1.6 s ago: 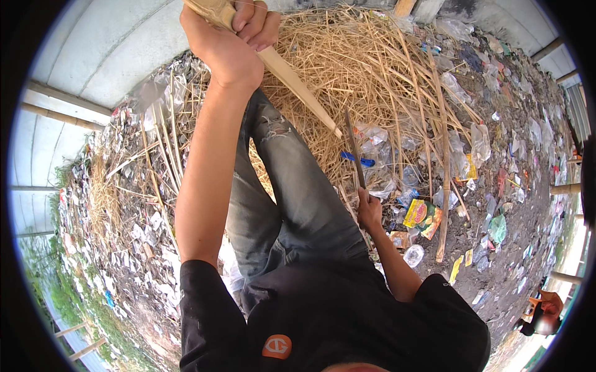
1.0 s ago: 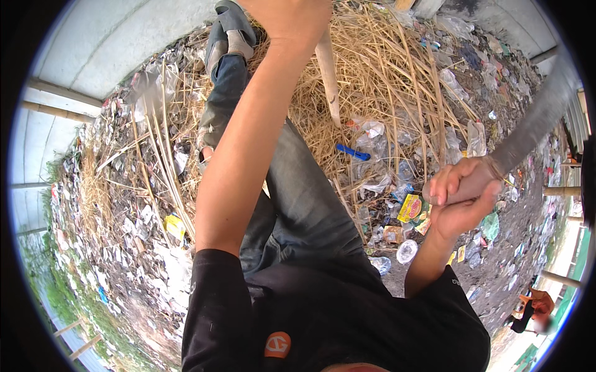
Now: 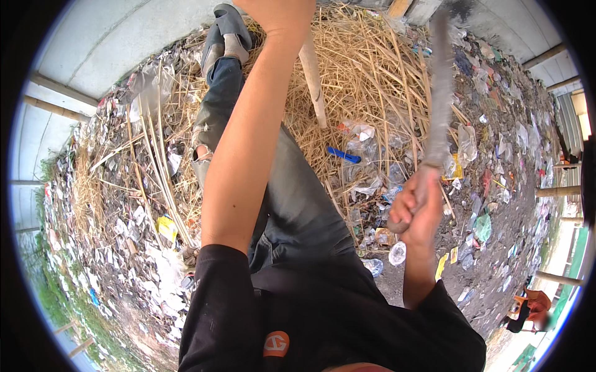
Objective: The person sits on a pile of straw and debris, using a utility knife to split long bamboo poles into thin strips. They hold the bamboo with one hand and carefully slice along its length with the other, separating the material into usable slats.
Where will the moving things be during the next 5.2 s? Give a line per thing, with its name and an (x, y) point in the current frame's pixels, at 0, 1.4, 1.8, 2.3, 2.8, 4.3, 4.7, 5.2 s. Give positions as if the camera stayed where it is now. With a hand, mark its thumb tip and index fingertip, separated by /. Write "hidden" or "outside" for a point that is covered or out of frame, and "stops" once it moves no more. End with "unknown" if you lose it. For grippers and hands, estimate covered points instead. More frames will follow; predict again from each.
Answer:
long tapered bamboo slat: (307, 54) (306, 50) (301, 50) (285, 45) (292, 49) (266, 15) outside outside
machete: (439, 126) (341, 164) (359, 121) (410, 128) (402, 132) (367, 122) (363, 122) (380, 67)
right hand: (434, 175)/(412, 192) (343, 181)/(343, 196) (345, 166)/(343, 176) (379, 164)/(364, 178) (371, 175)/(359, 191) (370, 154)/(362, 174) (366, 156)/(359, 176) (398, 120)/(379, 149)

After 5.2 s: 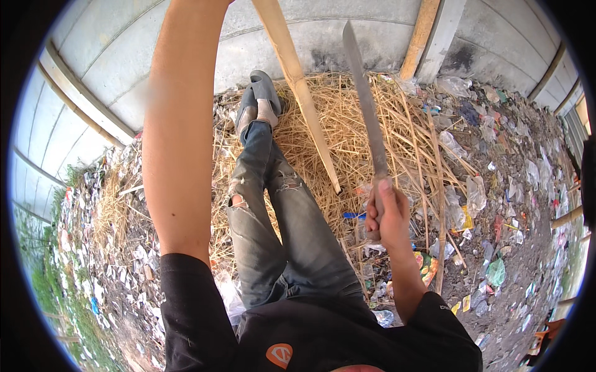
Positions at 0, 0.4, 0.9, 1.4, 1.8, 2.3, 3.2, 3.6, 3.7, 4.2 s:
long tapered bamboo slat: (280, 37) (302, 38) (295, 42) (279, 48) (277, 46) (271, 55) (295, 55) (296, 62) (303, 62) (282, 60)
machete: (375, 138) (574, 147) (576, 156) (573, 139) (427, 119) (458, 109) (370, 186) (559, 196) (387, 168) (538, 136)
right hand: (390, 179)/(377, 204) (557, 176)/(515, 173) (561, 186)/(515, 181) (569, 181)/(533, 182) (464, 162)/(441, 197) (499, 147)/(468, 192) (404, 204)/(398, 235) (530, 213)/(470, 213) (392, 220)/(383, 233) (524, 168)/(475, 165)

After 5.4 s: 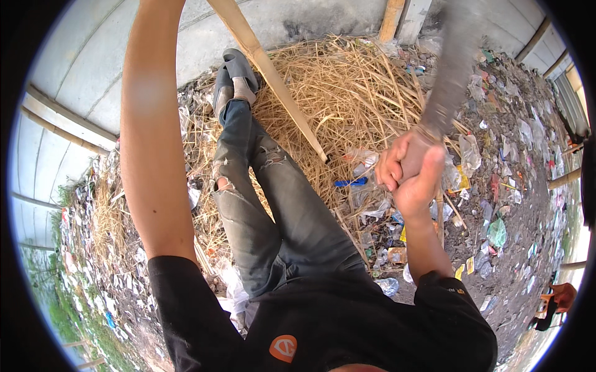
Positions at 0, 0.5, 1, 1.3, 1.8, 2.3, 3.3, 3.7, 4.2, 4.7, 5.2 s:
long tapered bamboo slat: (240, 30) (227, 27) (226, 21) (220, 22) (203, 28) (250, 20) (192, 34) (272, 22) (264, 14) (280, 25) (294, 44)
machete: (447, 88) (364, 137) (350, 189) (355, 136) (348, 151) (358, 152) (368, 159) (359, 158) (362, 156) (355, 145) (344, 158)
right hand: (422, 148)/(393, 159) (376, 172)/(371, 192) (352, 212)/(356, 227) (362, 171)/(360, 192) (356, 182)/(352, 201) (362, 180)/(359, 200) (369, 188)/(363, 204) (363, 188)/(359, 205) (363, 186)/(359, 204) (362, 179)/(359, 199) (352, 192)/(351, 204)

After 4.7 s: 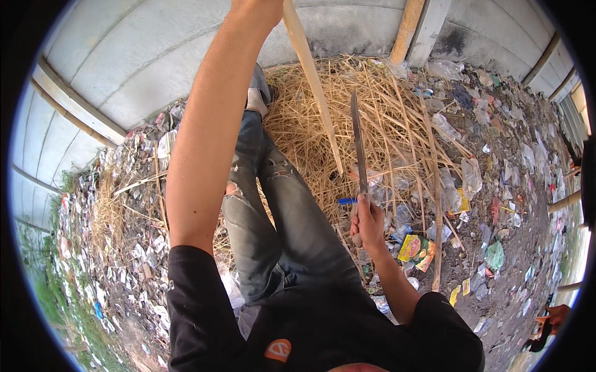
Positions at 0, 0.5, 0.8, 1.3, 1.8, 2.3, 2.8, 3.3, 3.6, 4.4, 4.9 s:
long tapered bamboo slat: (301, 45) (312, 64) (308, 74) (316, 77) (291, 78) (297, 74) (287, 83) (278, 84) stops
machete: (360, 163) (349, 175) (365, 167) (353, 209) (386, 153) (355, 197) (355, 195) (356, 192) (416, 140) (354, 213) (350, 207)
left hand: outside outside outside outside outside outside/(277, 0) outside/(249, 19) (200, 11)/(235, 36) (197, 10)/(237, 37) (205, 8)/(243, 37) (208, 8)/(247, 35)
right hand: (364, 196)/(360, 215) (354, 208)/(352, 220) (374, 193)/(372, 211) (361, 230)/(361, 247) (384, 192)/(375, 211) (369, 212)/(365, 232) (382, 217)/(371, 231) (378, 222)/(370, 236) (411, 185)/(393, 207) (360, 222)/(357, 239) (365, 225)/(360, 241)

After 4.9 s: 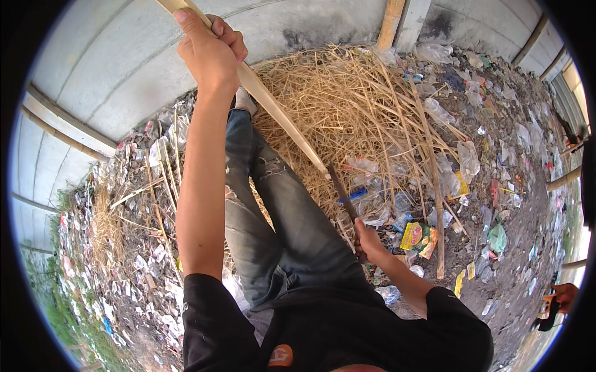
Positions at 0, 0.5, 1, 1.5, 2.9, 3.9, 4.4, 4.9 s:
long tapered bamboo slat: (251, 82) (252, 83) (255, 88) (260, 85) (179, 133) (177, 119) (177, 115) (234, 145)
machete: (346, 200) (345, 194) (343, 196) (348, 206) (365, 191) (409, 169) (410, 158) (407, 178)
left hand: (174, 12)/(218, 34) (180, 11)/(223, 31) (179, 14)/(221, 35) (185, 9)/(227, 34) (32, 143)/(77, 125) unknown
right hand: (363, 218)/(360, 233) (372, 207)/(366, 223) (375, 208)/(368, 224) (362, 221)/(363, 236) (363, 212)/(368, 218) (407, 190)/(405, 208) (401, 179)/(407, 187) (323, 132)/(304, 135)

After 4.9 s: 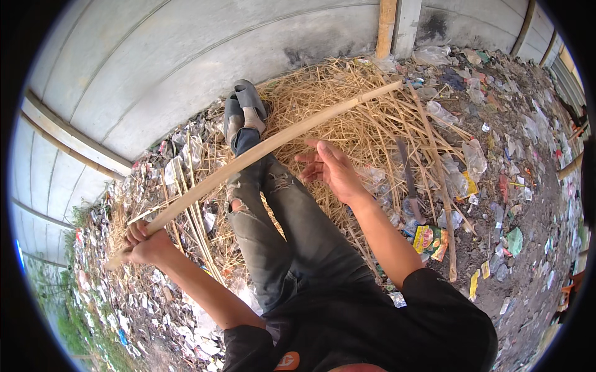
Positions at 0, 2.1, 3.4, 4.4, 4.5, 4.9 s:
long tapered bamboo slat: (244, 160) (216, 137) (130, 142) (209, 140) (209, 147) (208, 147)
blue utility knife: hidden (402, 194) (141, 105) (241, 121) (242, 123) (230, 123)
left hand: (122, 259)/(130, 242) (242, 215)/(246, 211) (153, 178)/(156, 168) (216, 190)/(218, 188) (214, 199)/(217, 197) (213, 192)/(222, 190)
right hand: (323, 143)/(308, 147) (395, 197)/(398, 199) (183, 93)/(177, 75) (250, 119)/(244, 118) (253, 120)/(248, 119) (250, 110)/(243, 116)

